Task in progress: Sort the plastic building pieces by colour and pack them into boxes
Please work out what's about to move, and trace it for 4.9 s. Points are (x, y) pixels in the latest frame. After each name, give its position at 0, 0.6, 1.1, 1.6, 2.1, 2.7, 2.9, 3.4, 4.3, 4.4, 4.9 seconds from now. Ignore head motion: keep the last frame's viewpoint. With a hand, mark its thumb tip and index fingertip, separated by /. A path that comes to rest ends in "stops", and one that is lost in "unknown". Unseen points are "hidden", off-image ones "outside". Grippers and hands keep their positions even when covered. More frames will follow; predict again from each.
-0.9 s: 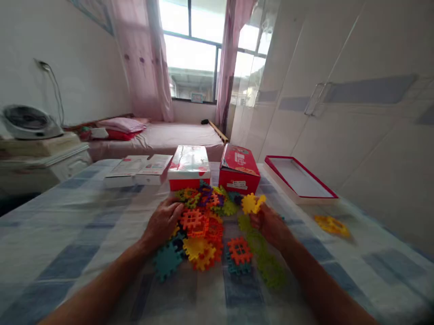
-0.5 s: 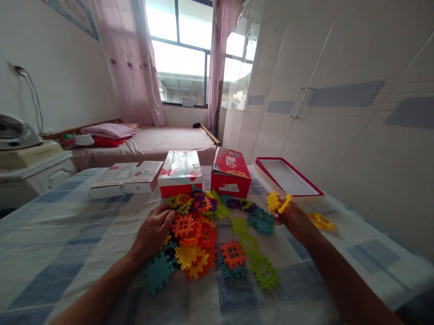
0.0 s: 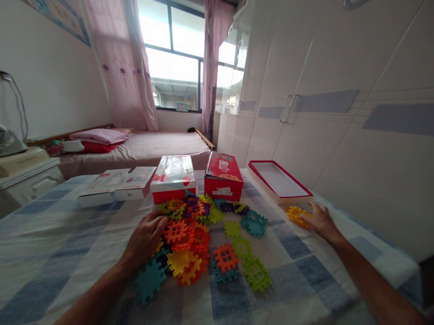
orange window tile: (225, 257) (225, 257) (223, 252) (207, 235) (190, 218) (202, 236) (202, 236) (187, 235) (226, 215) (248, 213) (293, 227)
orange window tile: (178, 234) (178, 234) (178, 234) (178, 234) (187, 226) (201, 240) (200, 241) (184, 242) (222, 210) (244, 208) (291, 216)
orange square frame tile: hidden hidden hidden hidden hidden (183, 237) (183, 237) (179, 249) (219, 206) (242, 204) (269, 215)
right hand: (301, 213)/(305, 204) (233, 230)/(228, 220) (223, 273)/(217, 251) (179, 234)/(185, 235) (188, 219)/(190, 205) (197, 243)/(200, 238) (199, 240)/(200, 233) (184, 239)/(187, 221) (222, 212)/(221, 200) (245, 209)/(243, 198) (292, 216)/(295, 208)

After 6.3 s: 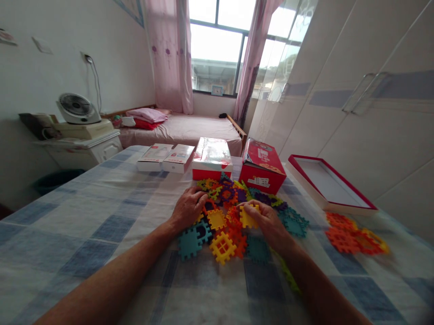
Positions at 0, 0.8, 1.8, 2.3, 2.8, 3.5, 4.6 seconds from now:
solid yellow tile: (250, 215) (241, 219) (228, 246) (233, 221) (218, 218) (350, 221) (374, 232)
yellow window tile: (223, 247) (223, 247) (222, 255) (225, 224) (217, 220) (342, 222) (369, 233)
solid yellow tile: (216, 219) (216, 219) (216, 219) (216, 219) (217, 215) (344, 218) (372, 230)
left hand: (206, 195)/(209, 197) (205, 195)/(208, 195) (199, 187)/(203, 191) (194, 186)/(199, 192) (195, 186)/(200, 192) (199, 187)/(200, 191) (199, 188)/(200, 191)
right hand: (246, 205)/(241, 210) (236, 220)/(236, 219) (231, 259)/(219, 242) (231, 228)/(230, 224) (216, 221)/(220, 215) (345, 217)/(350, 213) (382, 226)/(389, 226)

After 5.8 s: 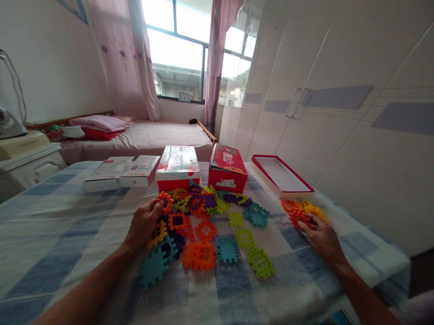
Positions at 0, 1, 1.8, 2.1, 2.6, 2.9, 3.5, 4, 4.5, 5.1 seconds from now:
orange window tile: (298, 217) (216, 236) stops
orange window tile: (290, 208) (290, 208) (288, 204) (300, 204) (267, 213) (237, 221) (175, 258) stops
orange square frame tile: hidden (301, 220) (293, 204) (303, 203) (269, 214) (239, 224) (172, 301) stops
small orange frame tile: (164, 202) (166, 203) (167, 203) (167, 204) (168, 203) (165, 202) (158, 200) (145, 195) (153, 197) (156, 199)
yellow lattice tile: (157, 235) (157, 235) (157, 235) (157, 235) (157, 235) (157, 235) (157, 235) (148, 237) (225, 207) (306, 211)
left hand: (164, 201)/(167, 205) (165, 202)/(168, 204) (165, 203)/(167, 204) (165, 202)/(168, 204) (164, 202)/(168, 204) (161, 200)/(167, 202) (156, 198)/(162, 203) (143, 195)/(151, 198) (151, 197)/(157, 199) (156, 198)/(160, 200)
right hand: (299, 219)/(301, 216) (296, 221)/(303, 215) (293, 203)/(294, 201) (306, 204)/(303, 200) unknown

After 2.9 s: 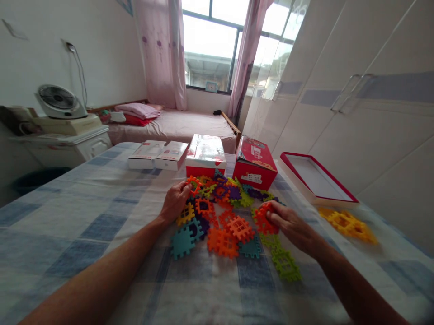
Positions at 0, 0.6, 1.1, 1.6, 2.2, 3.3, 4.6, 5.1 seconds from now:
orange window tile: (266, 218) (204, 239) stops
orange square frame tile: (267, 221) (198, 275) stops
small orange frame tile: (194, 186) (189, 184) (177, 177) (184, 180) (187, 183) stops
yellow lattice tile: (186, 214) (186, 214) (180, 214) (255, 201) (354, 223) hidden hidden hidden
lime green frame tile: hidden hidden hidden hidden hidden hidden (229, 203) (240, 184)
left hand: (191, 184)/(195, 187) (188, 181)/(192, 187) (176, 177)/(182, 181) (183, 180)/(187, 183) (187, 182)/(189, 184) stops
right hand: (268, 212)/(267, 219) (235, 201)/(230, 192) (178, 225)/(185, 212) (255, 206)/(255, 197) (298, 204)/(296, 197) (233, 197)/(229, 198) (229, 191)/(223, 192) (242, 180)/(238, 176)

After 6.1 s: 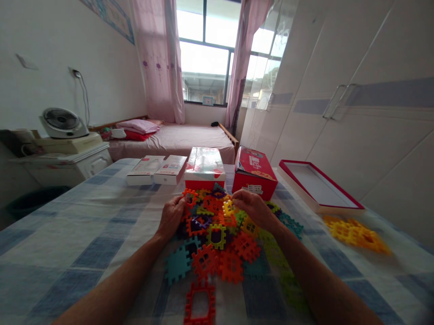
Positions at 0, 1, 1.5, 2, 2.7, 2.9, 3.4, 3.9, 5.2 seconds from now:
yellow frame tile: (229, 207) (220, 196) (330, 217) (343, 226) hidden hidden hidden hidden hidden
yellow plastic tile: hidden hidden hidden hidden hidden hidden (221, 196) (214, 190) (253, 222)
right hand: (236, 201)/(234, 201) (232, 196)/(230, 195) (333, 222)/(333, 220) unknown

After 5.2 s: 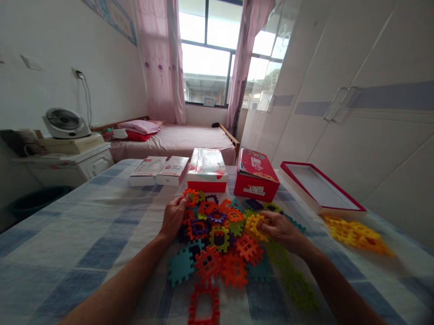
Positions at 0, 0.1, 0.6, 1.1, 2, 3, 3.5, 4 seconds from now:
yellow plastic tile: (255, 223) (255, 226) (317, 218) (342, 236) stops
yellow window tile: (258, 229) (255, 233) (319, 221) (346, 239) hidden hidden hidden hidden
orange arch tile: (235, 216) (235, 216) (235, 216) (235, 216) (240, 204) hidden hidden hidden
left hand: (191, 197)/(192, 200) (191, 197)/(192, 201) (191, 199)/(191, 199) (192, 197)/(191, 201) (191, 197)/(193, 202) (191, 198)/(193, 201) (204, 208)/(208, 215) (216, 210)/(220, 215)
right hand: (258, 223)/(259, 226) (258, 226)/(254, 223) (322, 215)/(316, 215) (358, 224)/(358, 219) (247, 204)/(242, 203) (277, 222)/(281, 208) (280, 219)/(281, 214) (282, 219)/(281, 214)

